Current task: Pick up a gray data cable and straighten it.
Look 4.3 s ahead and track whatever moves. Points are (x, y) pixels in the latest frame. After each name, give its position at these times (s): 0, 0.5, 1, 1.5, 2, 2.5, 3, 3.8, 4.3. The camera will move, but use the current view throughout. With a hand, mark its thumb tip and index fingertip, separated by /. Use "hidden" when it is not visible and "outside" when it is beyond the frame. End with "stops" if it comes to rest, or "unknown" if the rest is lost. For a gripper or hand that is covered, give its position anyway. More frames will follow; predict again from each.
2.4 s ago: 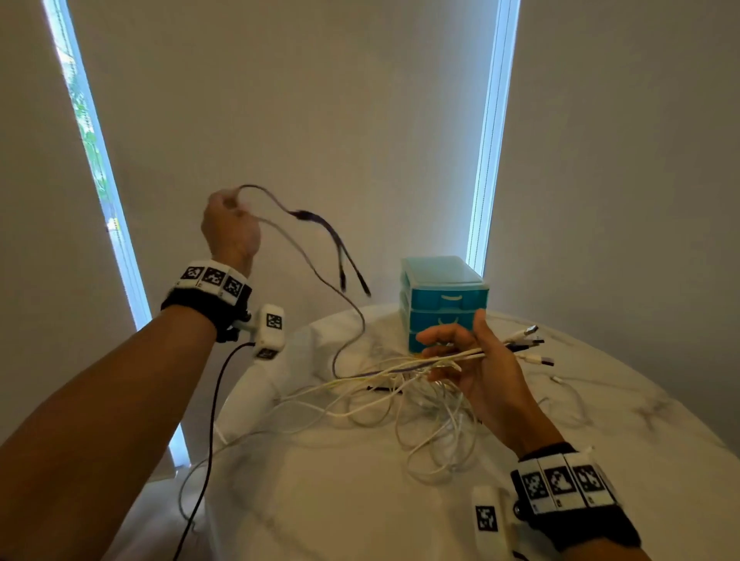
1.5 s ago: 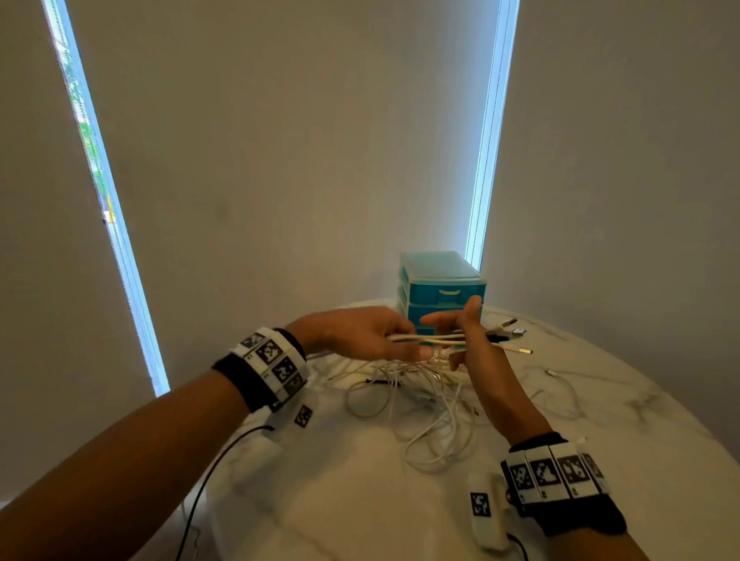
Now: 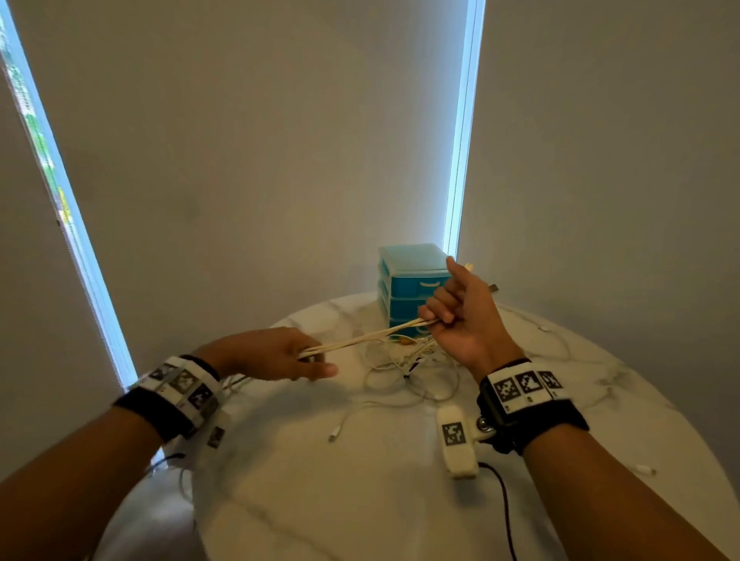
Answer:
bunch of gray and white data cables: (387, 332) (357, 310) (439, 332) (395, 295) (401, 338) (398, 315) (392, 299) (420, 322) (373, 298)
white data cable: hidden hidden hidden (435, 341) (440, 343) (443, 313) (416, 347) (453, 312) (422, 321)
left hand: (336, 370)/(312, 382) (258, 321)/(240, 307) (436, 302)/(450, 328) (384, 285)/(393, 319) (420, 351)/(412, 360) (422, 324)/(419, 336) (401, 326)/(410, 311) (434, 339)/(435, 338) (394, 303)/(406, 297)
right hand: (448, 264)/(465, 297) (426, 256)/(417, 288) (466, 290)/(432, 291) (459, 316)/(451, 329) (476, 325)/(466, 322) (473, 319)/(469, 306) (432, 340)/(423, 343) (476, 308)/(460, 308) (433, 344)/(426, 331)

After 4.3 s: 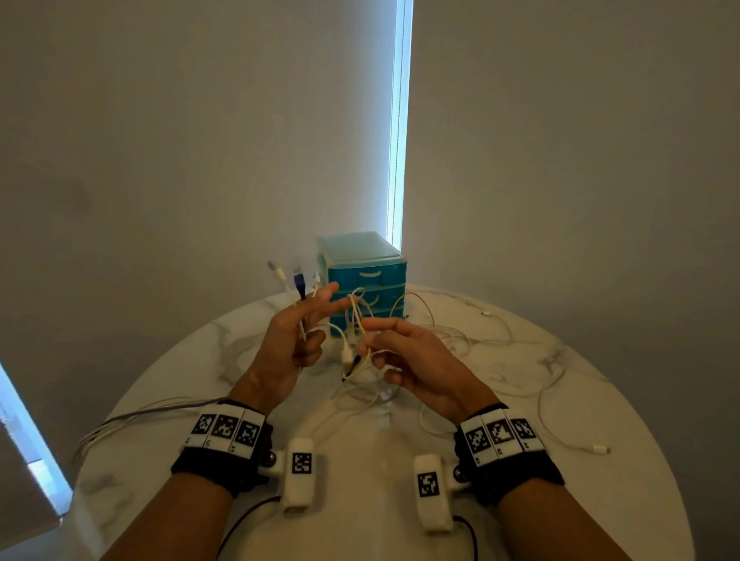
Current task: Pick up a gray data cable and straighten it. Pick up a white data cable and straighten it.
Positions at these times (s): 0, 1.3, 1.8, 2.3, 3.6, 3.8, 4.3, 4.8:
bunch of gray and white data cables: (301, 291) (302, 294) (273, 294) (260, 294) (259, 286) (268, 301) (299, 293) (255, 281)
white data cable: (358, 315) (390, 328) (352, 310) (331, 296) (325, 309) (336, 267) (334, 281) (332, 296)
left hand: (324, 296)/(340, 289) (319, 280)/(324, 310) (323, 287)/(305, 277) (313, 291)/(297, 282) (273, 274)/(286, 269) (300, 294)/(287, 284) (339, 307)/(335, 284) (298, 269)/(292, 263)
right hand: (371, 338)/(364, 324) (393, 325)/(389, 312) (370, 323)/(354, 326) (358, 323)/(349, 303) (380, 340)/(375, 324) (395, 312)/(394, 293) (378, 321)/(370, 304) (362, 351)/(358, 341)

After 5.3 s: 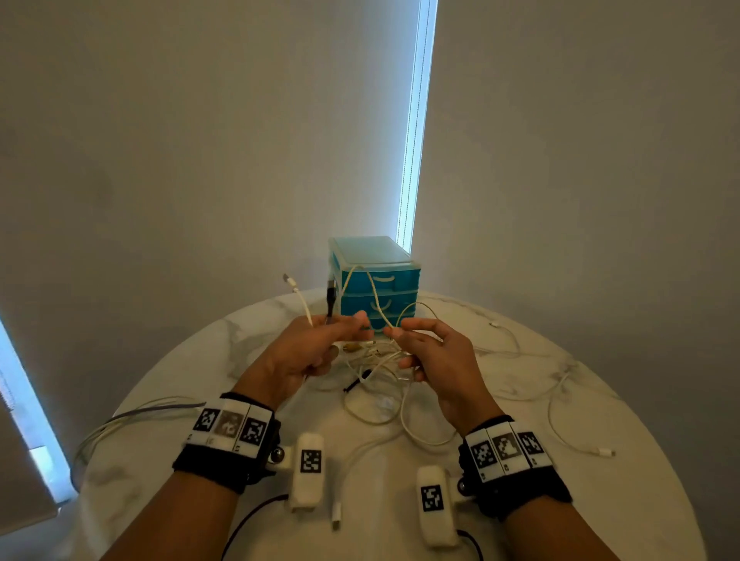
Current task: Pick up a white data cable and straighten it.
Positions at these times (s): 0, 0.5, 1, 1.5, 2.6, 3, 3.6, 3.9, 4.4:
bunch of gray and white data cables: (327, 307) (290, 288) (319, 303) (259, 288) (301, 294) (289, 280) (369, 274) (382, 324) (398, 316)
white data cable: (372, 287) (365, 314) (377, 273) (350, 309) (359, 301) (396, 263) (399, 306) (410, 323) (423, 314)
left hand: (360, 315)/(363, 322) (334, 285)/(335, 291) (362, 296)/(364, 308) (305, 271)/(302, 267) (342, 280)/(343, 300) (313, 253)/(319, 312) (377, 262)/(373, 306) (394, 292)/(383, 340) (400, 311)/(383, 357)
right hand: (396, 329)/(404, 324) (397, 358)/(403, 342) (397, 329)/(410, 323) (388, 361)/(400, 350) (378, 339)/(380, 330) (424, 298)/(431, 278) (402, 297)/(383, 309) (437, 297)/(406, 306) (398, 298)/(389, 291)

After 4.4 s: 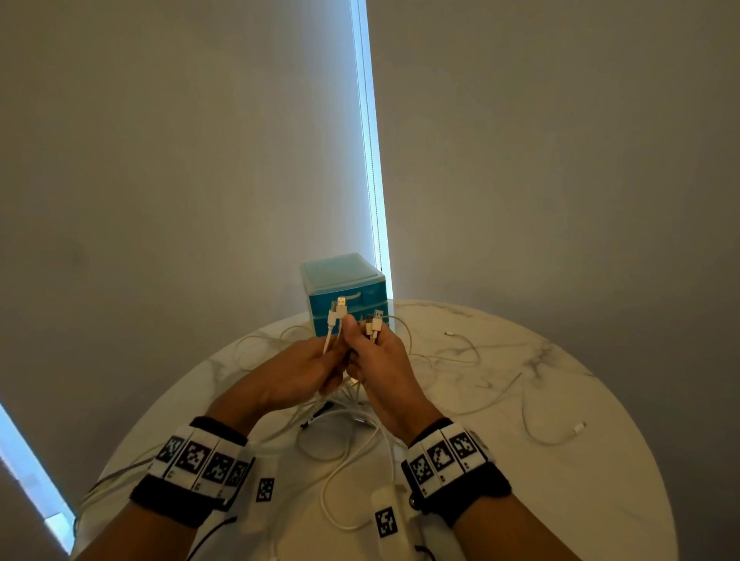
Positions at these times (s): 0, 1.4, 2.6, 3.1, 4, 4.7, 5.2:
bunch of gray and white data cables: (353, 333) (349, 355) (359, 372) (355, 378) (255, 323) (248, 357) (289, 352)
white data cable: (376, 327) (369, 328) (312, 343) (277, 322) (221, 383) (196, 361) hidden
left hand: (350, 329)/(346, 374) (341, 379)/(359, 381) (314, 346)/(299, 334) (227, 264)/(230, 282) (222, 305)/(260, 323) (93, 346)/(64, 357) (253, 291)/(291, 328)
right hand: (349, 316)/(343, 311) (359, 304)/(341, 316) (357, 311)/(374, 342) (338, 325)/(351, 340) (226, 264)/(258, 294) (287, 268)/(290, 318) (300, 270)/(282, 311)

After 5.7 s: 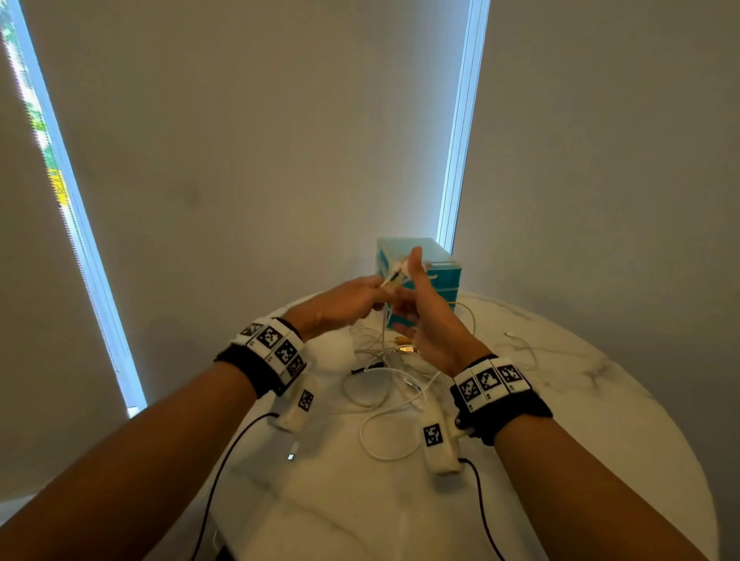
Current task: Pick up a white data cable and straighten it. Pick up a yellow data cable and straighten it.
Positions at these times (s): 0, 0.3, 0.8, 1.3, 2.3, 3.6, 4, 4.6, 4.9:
bunch of gray and white data cables: (391, 281) (363, 250) (388, 260) (401, 278) (377, 272) (362, 275) (364, 284) (354, 276) (332, 274)
pale yellow data cable: (468, 312) (468, 312) (428, 321) (446, 271) (430, 303) (438, 273) (444, 251) (431, 306) (415, 302)
left hand: (393, 290)/(395, 301) (357, 264)/(359, 277) (394, 270)/(392, 286) (407, 271)/(415, 297) (401, 284)/(407, 280) (397, 281)/(398, 286) (392, 273)/(391, 287) (380, 265)/(390, 279) (353, 260)/(367, 268)
right hand: (410, 252)/(386, 283) (331, 388)/(338, 379) (415, 352)/(415, 343) (458, 270)/(455, 261) (432, 336)/(436, 325) (449, 325)/(470, 310) (448, 321)/(447, 311) (438, 339)/(448, 331) (452, 340)/(449, 334)

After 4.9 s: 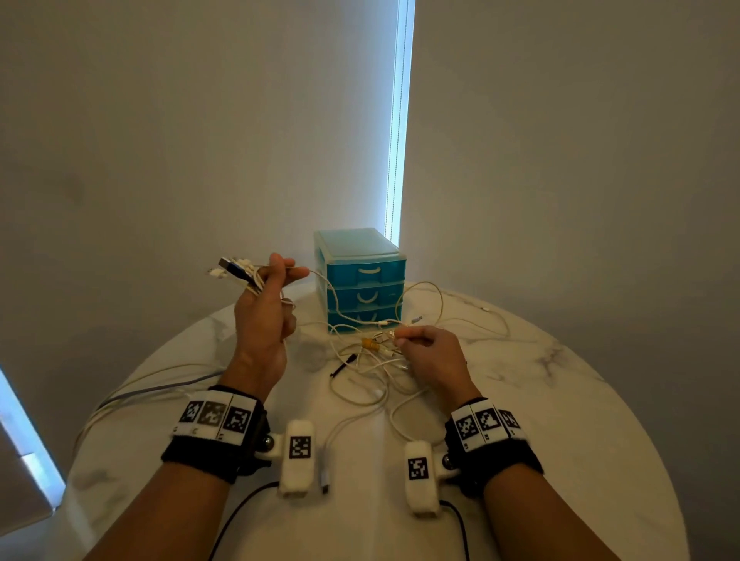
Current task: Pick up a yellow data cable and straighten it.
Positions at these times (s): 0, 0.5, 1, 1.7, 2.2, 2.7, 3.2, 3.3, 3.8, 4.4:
bunch of gray and white data cables: (245, 276) (257, 280) (275, 277) (281, 268) (257, 284) (329, 289) (306, 273) (310, 272) (186, 179) (22, 196)
pale yellow data cable: (339, 308) (345, 294) (349, 302) (376, 298) (415, 332) (415, 290) (392, 321) (400, 310) (523, 268) (231, 310)
left hand: (271, 258)/(290, 266) (284, 258)/(298, 268) (304, 262)/(324, 279) (310, 254)/(340, 269) (299, 267)/(312, 272) (349, 297)/(361, 320) (325, 272)/(349, 284) (332, 272)/(356, 285) (232, 165)/(220, 213) (85, 184)/(64, 239)
right hand: (399, 342)/(395, 335) (360, 340)/(362, 313) (390, 323)/(377, 308) (377, 306)/(372, 290) (419, 291)/(408, 287) (426, 290)/(422, 275) (356, 329)/(364, 320) (376, 310)/(385, 308) (485, 239)/(486, 236) (245, 308)/(234, 325)

